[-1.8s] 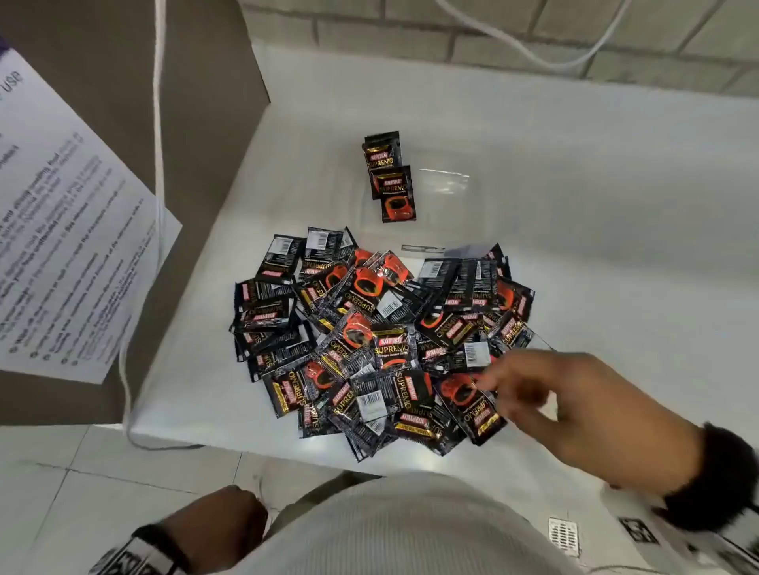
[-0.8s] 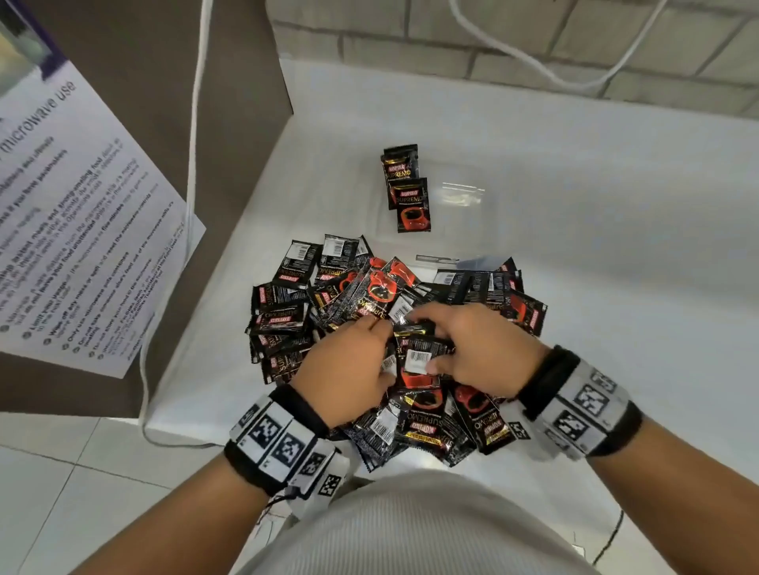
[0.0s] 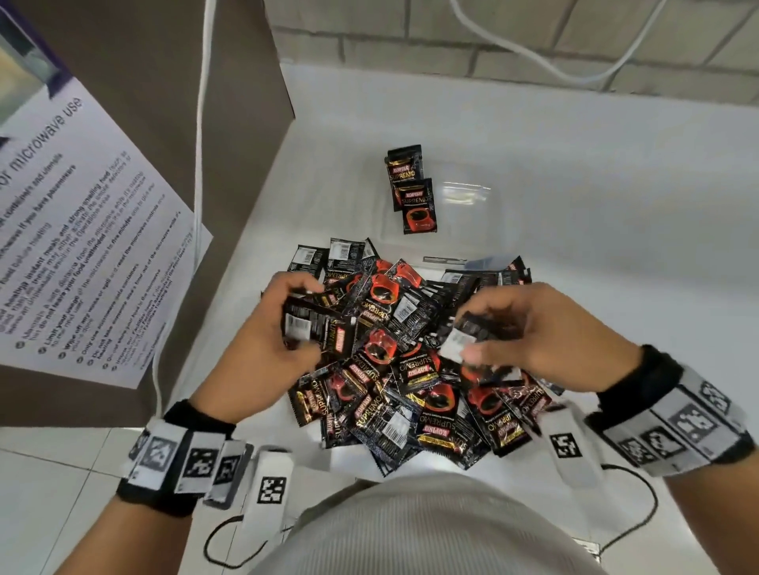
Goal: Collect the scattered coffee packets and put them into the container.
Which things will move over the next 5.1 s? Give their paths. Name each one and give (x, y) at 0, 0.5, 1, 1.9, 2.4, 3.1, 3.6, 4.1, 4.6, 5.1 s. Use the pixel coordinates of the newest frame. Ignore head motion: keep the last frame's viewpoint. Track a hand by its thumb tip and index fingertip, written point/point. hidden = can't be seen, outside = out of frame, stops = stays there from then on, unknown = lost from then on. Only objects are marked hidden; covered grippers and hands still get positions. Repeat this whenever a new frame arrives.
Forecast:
bunch of black and red coffee packets: (318, 330) (328, 313) (337, 298) (350, 293) (360, 286) (405, 265) (434, 276) (433, 280) (429, 280) (424, 266)
left hand: (309, 351)/(323, 298) (395, 383)/(365, 326) (349, 310)/(340, 305) (373, 326)/(352, 294) (373, 313)/(373, 267) (426, 303)/(400, 254) (456, 353)/(420, 204) (435, 327)/(429, 234) (448, 358)/(440, 207) (465, 361)/(413, 182)
right hand: (462, 354)/(456, 333) (422, 374)/(422, 342) (429, 365)/(422, 326) (391, 333)/(398, 315) (418, 328)/(427, 299) (417, 245)/(398, 228) (424, 271)/(409, 224) (403, 269)/(416, 221) (404, 312)/(400, 272) (388, 297)/(391, 249)

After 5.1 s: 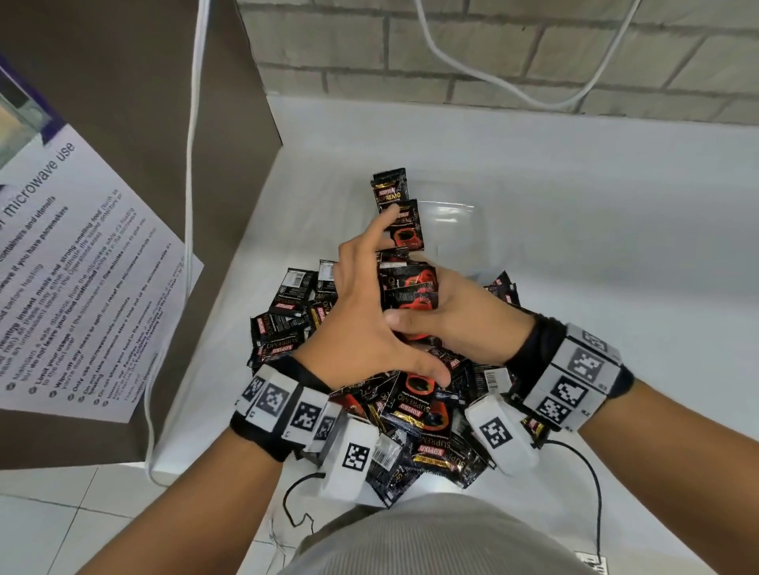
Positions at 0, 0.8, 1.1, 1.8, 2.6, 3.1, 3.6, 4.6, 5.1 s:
bunch of black and red coffee packets: (409, 290) (462, 250) (460, 236) stops
bunch of black and red coffee packets: hidden hidden hidden hidden (412, 350) (432, 353) (452, 357) (453, 357) (404, 372)
left hand: (455, 380)/(396, 209) (377, 402)/(380, 369) (356, 478)/(375, 407) (372, 397)/(373, 384) (351, 435)/(380, 376) (355, 412)/(374, 377) (345, 382)/(353, 369) (349, 386)/(379, 338) (376, 407)/(369, 361)
right hand: (377, 321)/(379, 273) (459, 260)/(460, 240) (422, 317)/(421, 297) (423, 400)/(389, 367) (423, 355)/(425, 342) (439, 426)/(403, 369) (446, 372)/(442, 364) (430, 374)/(443, 368) (410, 413)/(405, 352)

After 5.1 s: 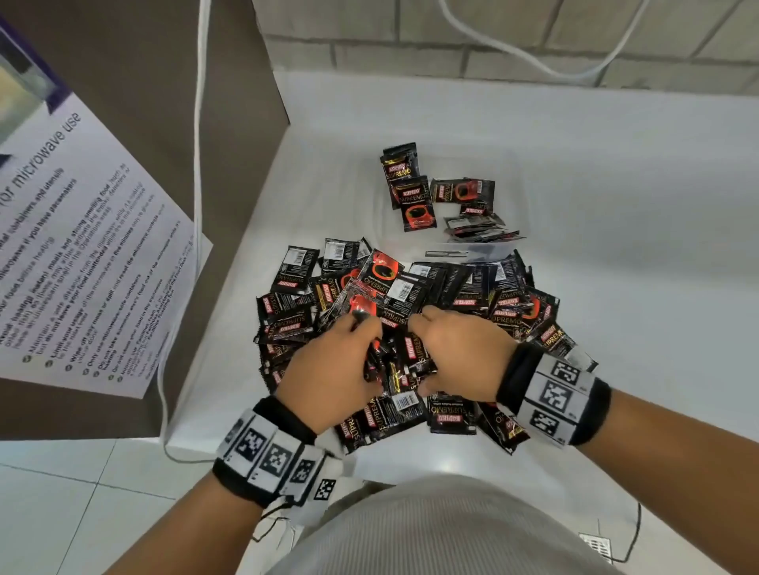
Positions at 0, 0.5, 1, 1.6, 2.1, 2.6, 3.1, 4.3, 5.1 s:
bunch of black and red coffee packets: (414, 352) (438, 320) (418, 286) (450, 285) (405, 283) (454, 191) (473, 194) stops
bunch of black and red coffee packets: hidden hidden hidden hidden hidden hidden hidden (388, 403) (382, 334)
left hand: (386, 387)/(379, 341) (380, 351)/(383, 323) (373, 302)/(379, 290) (415, 336)/(407, 318) (386, 241)/(426, 252) (401, 299)/(388, 281) (413, 426)/(402, 377) (386, 419)/(385, 395) (384, 372)/(369, 316)
right hand: (420, 393)/(415, 333) (436, 339)/(435, 333) (415, 307)/(393, 264) (423, 300)/(433, 276) (378, 318)/(378, 260) (454, 222)/(432, 180) (436, 257)/(421, 237) (432, 336)/(436, 331) (450, 393)/(420, 368)

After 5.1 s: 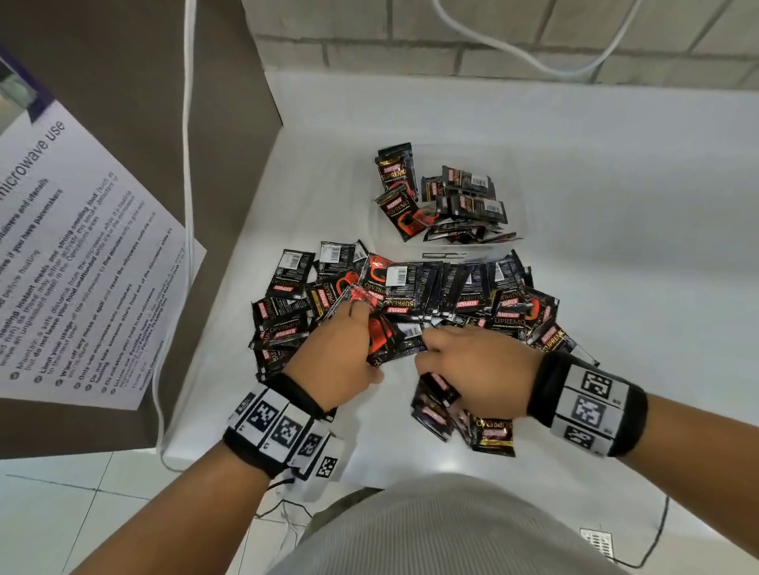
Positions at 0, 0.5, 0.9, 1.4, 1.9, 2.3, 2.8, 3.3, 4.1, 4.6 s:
bunch of black and red coffee packets: (379, 338) (366, 333) (349, 315) (359, 301) (389, 275) (451, 196) (474, 203) stops
bunch of black and red coffee packets: hidden hidden hidden hidden hidden hidden hidden (410, 342) (406, 358) (376, 306)
left hand: (383, 376)/(367, 320) (378, 348)/(370, 337) (358, 328)/(371, 301) (400, 343)/(368, 284) (402, 336)/(376, 213) (353, 313)/(360, 281) (374, 360)/(370, 308) (396, 355)/(401, 336) (396, 382)/(414, 341) (379, 302)/(387, 289)
right hand: (450, 397)/(419, 371) (440, 421)/(407, 377) (444, 384)/(407, 371) (423, 281)/(410, 261) (371, 272)/(370, 242) (461, 196)/(438, 178) (455, 372)/(423, 338) (462, 423)/(417, 390) (502, 334)/(496, 315) (489, 388)/(487, 316)

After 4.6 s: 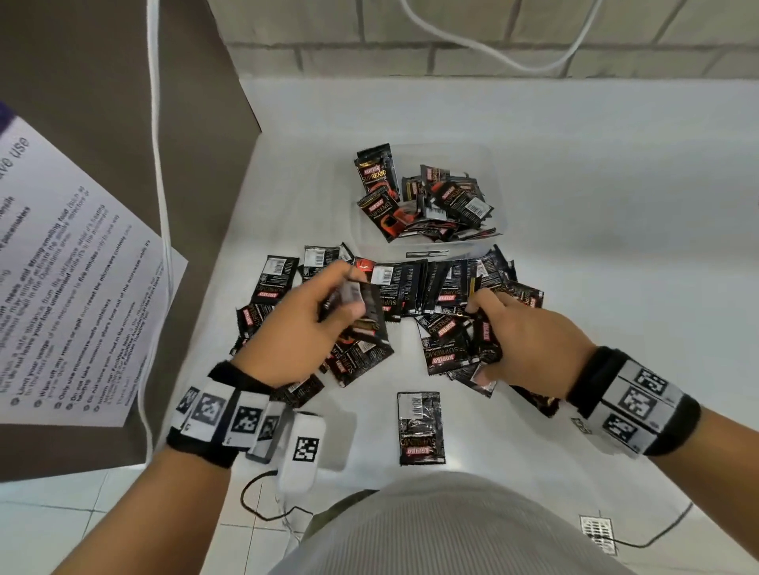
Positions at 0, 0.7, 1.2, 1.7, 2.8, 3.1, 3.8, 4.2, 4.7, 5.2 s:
bunch of black and red coffee packets: (359, 308) (285, 372) (336, 354) (328, 335) (330, 325) (320, 344) (347, 378) (353, 375) (331, 321) (351, 319)
left hand: (363, 304)/(370, 290) (305, 400)/(285, 352) (349, 377)/(339, 339) (331, 355)/(330, 300) (329, 334)/(329, 321) (323, 358)/(326, 337) (340, 401)/(340, 372) (335, 392)/(343, 361) (330, 336)/(337, 309) (364, 341)/(346, 306)
right hand: (477, 383)/(472, 311) (457, 345)/(470, 341) (428, 444)/(384, 380) (406, 395)/(418, 372) (433, 346)/(426, 345) (436, 339)/(386, 311) (439, 418)/(386, 405) (441, 423)/(374, 417) (441, 423)/(403, 409) (440, 365)/(401, 339)

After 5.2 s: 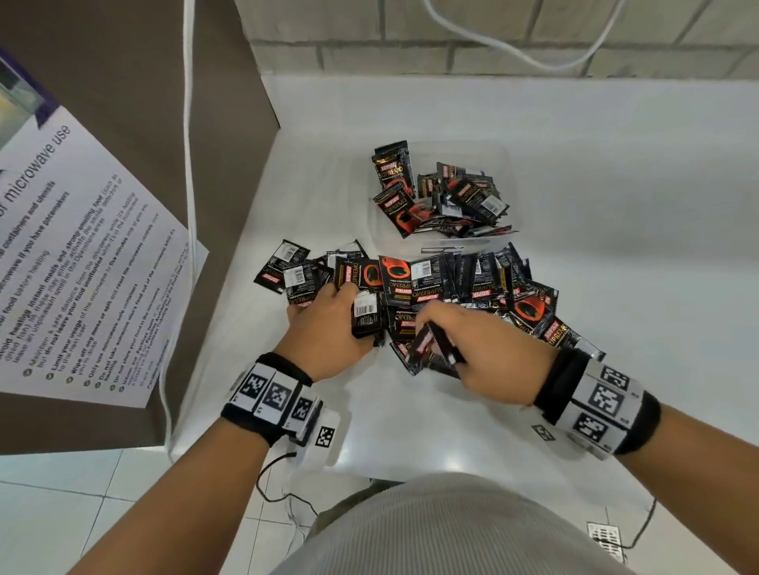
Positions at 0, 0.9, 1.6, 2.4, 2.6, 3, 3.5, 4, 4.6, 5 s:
bunch of black and red coffee packets: (366, 312) (403, 263) (448, 169) (463, 166) stops
small bunch of black coffee packets: hidden hidden hidden (428, 277) (422, 320) (424, 334) (445, 306) (450, 306) (453, 318) (443, 303)
black coffee packet with red cup: hidden hidden (396, 278) (396, 278) (402, 307) (402, 315) (382, 302) (348, 305) (394, 322) (375, 321)
left hand: (377, 334)/(360, 300) (443, 368)/(411, 243) (395, 344)/(391, 294) (391, 359)/(408, 301) (393, 375)/(405, 338) (389, 354)/(410, 286) (389, 315)/(395, 282) (346, 320)/(345, 310) (407, 357)/(388, 306) (389, 333)/(378, 331)
right hand: (454, 358)/(416, 332) (390, 269)/(380, 231) (445, 193)/(439, 153) (442, 334)/(418, 296) (442, 356)/(421, 342) (428, 357)/(422, 298) (447, 320)/(435, 285) (451, 313)/(448, 306) (434, 348)/(439, 297) (445, 320)/(440, 286)

